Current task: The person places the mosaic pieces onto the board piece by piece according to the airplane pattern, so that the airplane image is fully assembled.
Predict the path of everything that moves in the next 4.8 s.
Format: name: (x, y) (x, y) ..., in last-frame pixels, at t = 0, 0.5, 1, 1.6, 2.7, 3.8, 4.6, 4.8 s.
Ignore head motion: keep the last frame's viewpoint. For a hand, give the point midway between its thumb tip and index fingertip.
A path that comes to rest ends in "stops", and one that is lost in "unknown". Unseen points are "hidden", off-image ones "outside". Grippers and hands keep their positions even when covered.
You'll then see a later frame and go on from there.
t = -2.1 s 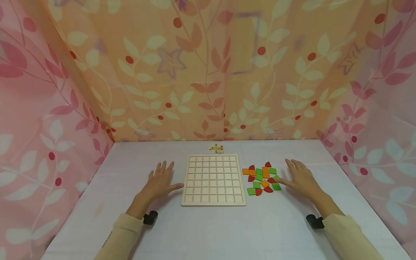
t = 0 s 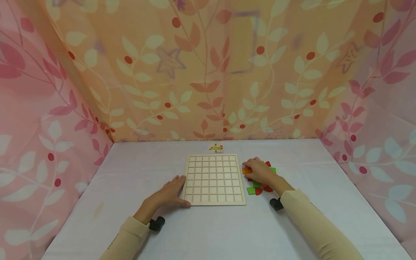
orange square tile: (246, 170) (245, 171) (245, 171) (241, 171) (235, 174) stops
right hand: (242, 172) (243, 174) (242, 174) (239, 172) (233, 176) (233, 175) (254, 164) (251, 166)

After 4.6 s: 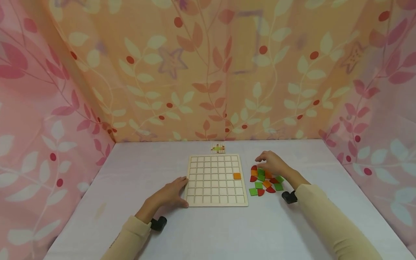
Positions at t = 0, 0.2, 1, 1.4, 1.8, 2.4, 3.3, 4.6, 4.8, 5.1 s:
red quarter-circle tile: (254, 168) (254, 168) (255, 166) (256, 163) (255, 163) (256, 161) (257, 160) (250, 159) (247, 160) (243, 162)
right hand: (256, 165) (254, 166) (255, 168) (254, 166) (253, 166) (252, 165) (253, 163) (247, 161) (244, 162) (240, 163)

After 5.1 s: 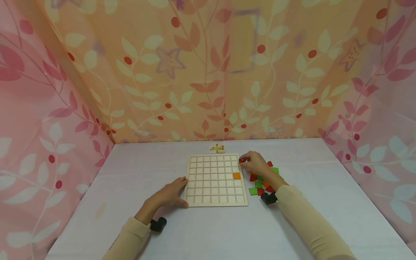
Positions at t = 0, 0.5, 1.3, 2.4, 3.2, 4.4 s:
red quarter-circle tile: (242, 161) (237, 164) (235, 169) stops
right hand: (239, 163) (234, 166) (233, 170) (241, 163) (254, 159) (273, 166)

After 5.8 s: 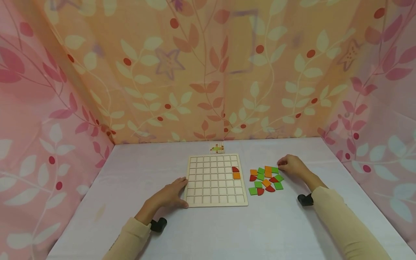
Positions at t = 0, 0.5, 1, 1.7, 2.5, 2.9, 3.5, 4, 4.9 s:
red quarter-circle tile: (280, 165) (281, 168) (283, 169) (283, 168) (278, 168) (271, 168) (255, 170) (246, 174) (238, 180)
right hand: (278, 168) (282, 170) (281, 171) (281, 171) (276, 170) (269, 170) (253, 173) (243, 177) (234, 184)

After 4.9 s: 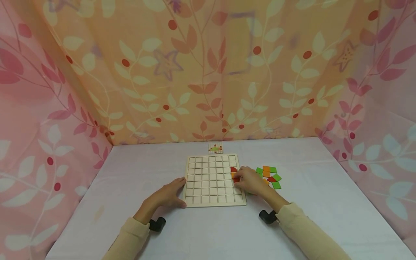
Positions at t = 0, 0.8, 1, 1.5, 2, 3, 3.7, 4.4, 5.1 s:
right hand: (233, 184) (232, 185) (232, 185) (235, 179) (245, 172) (262, 167) (264, 167) stops

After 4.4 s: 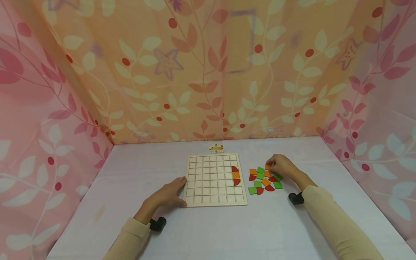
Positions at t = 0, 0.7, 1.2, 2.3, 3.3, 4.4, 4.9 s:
orange square tile: (268, 166) (268, 166) (268, 166) (257, 166) (237, 169) (229, 175) (228, 175)
right hand: (267, 168) (267, 167) (267, 167) (255, 167) (235, 171) (226, 177) (226, 177)

